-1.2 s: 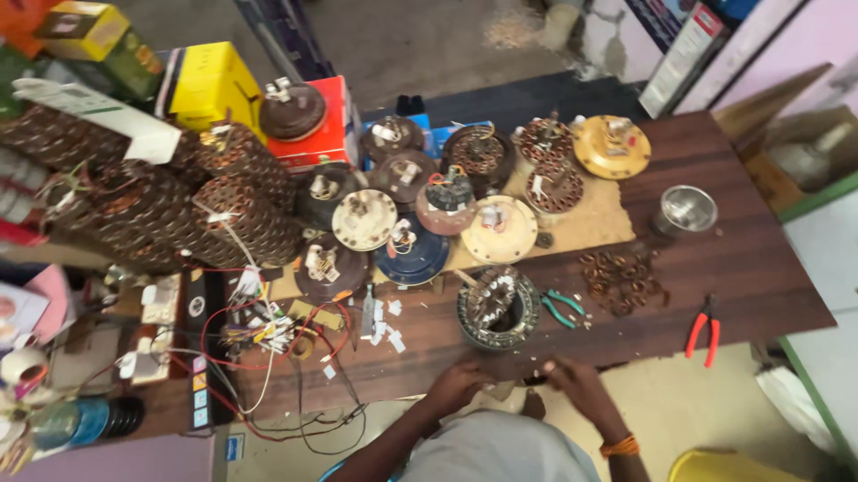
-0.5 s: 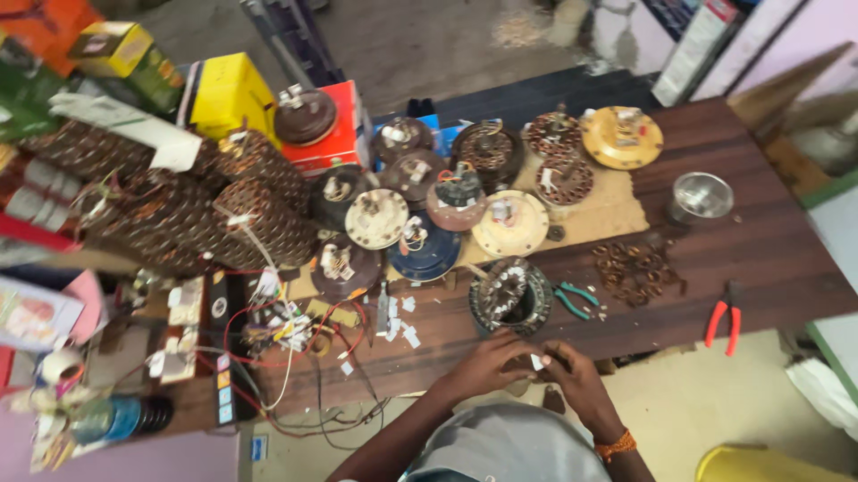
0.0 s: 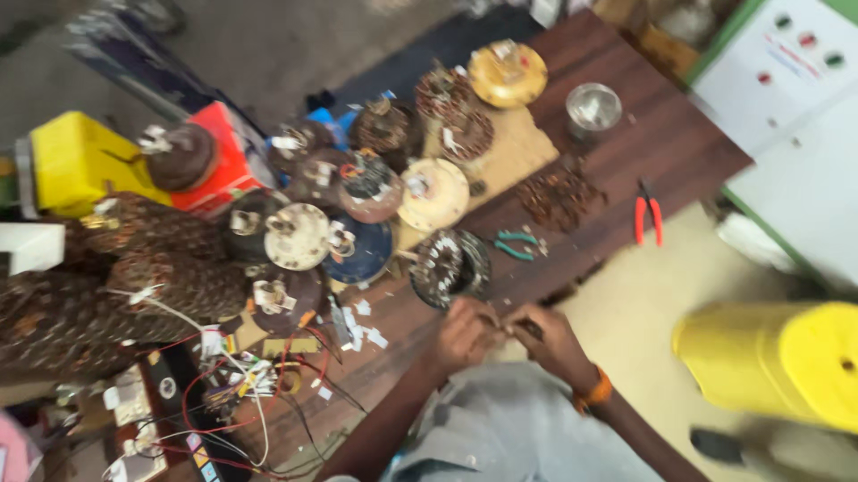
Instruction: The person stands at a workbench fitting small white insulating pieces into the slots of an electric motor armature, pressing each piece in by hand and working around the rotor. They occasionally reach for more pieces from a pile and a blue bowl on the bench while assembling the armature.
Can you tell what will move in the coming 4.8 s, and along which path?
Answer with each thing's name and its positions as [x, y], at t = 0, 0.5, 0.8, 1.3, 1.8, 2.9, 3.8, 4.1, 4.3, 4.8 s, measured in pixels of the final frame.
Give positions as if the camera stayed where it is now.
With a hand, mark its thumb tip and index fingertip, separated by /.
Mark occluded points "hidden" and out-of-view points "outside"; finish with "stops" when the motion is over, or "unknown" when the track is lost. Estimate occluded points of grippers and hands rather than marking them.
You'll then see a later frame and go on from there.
small white insulating piece: [501, 324] [477, 326] [483, 281] [444, 263] [445, 272] hidden hidden hidden hidden hidden
slotted motor armature with white inserts: [438, 265] [438, 265] [438, 265] [437, 262] [439, 268] [437, 260] [449, 248] stops
left hand: [496, 330]/[492, 328] [470, 321]/[464, 326] [449, 303]/[444, 295] [443, 283]/[427, 257] [448, 292]/[428, 260] [439, 263]/[421, 251] [443, 256]/[428, 258] [441, 287]/[415, 284] [457, 352]/[451, 343] outside
right hand: [509, 330]/[507, 324] [486, 330]/[488, 324] [493, 292]/[492, 291] [453, 269]/[453, 265] [445, 272]/[450, 268] [707, 247]/[762, 229] [587, 263]/[576, 258] [563, 268]/[553, 269] [550, 269]/[540, 272] [533, 417]/[528, 414]

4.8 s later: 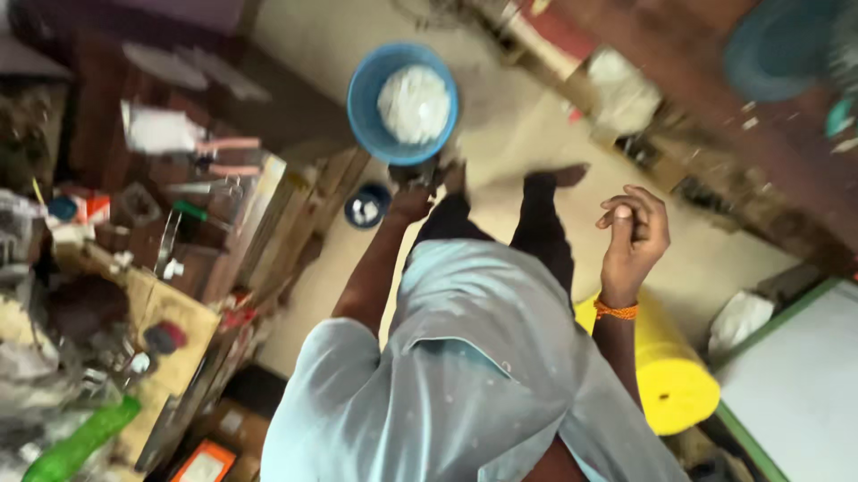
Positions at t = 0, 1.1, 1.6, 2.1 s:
handful of white insulating pieces: hidden [420, 112] [471, 94] [549, 65]
left hand: [442, 194]/[438, 182] [437, 101]/[417, 85] [435, 32]/[429, 0] [545, 63]/[579, 18]
right hand: [620, 206]/[617, 198] [536, 272]/[535, 267] [559, 210]/[555, 205] [574, 258]/[572, 249]

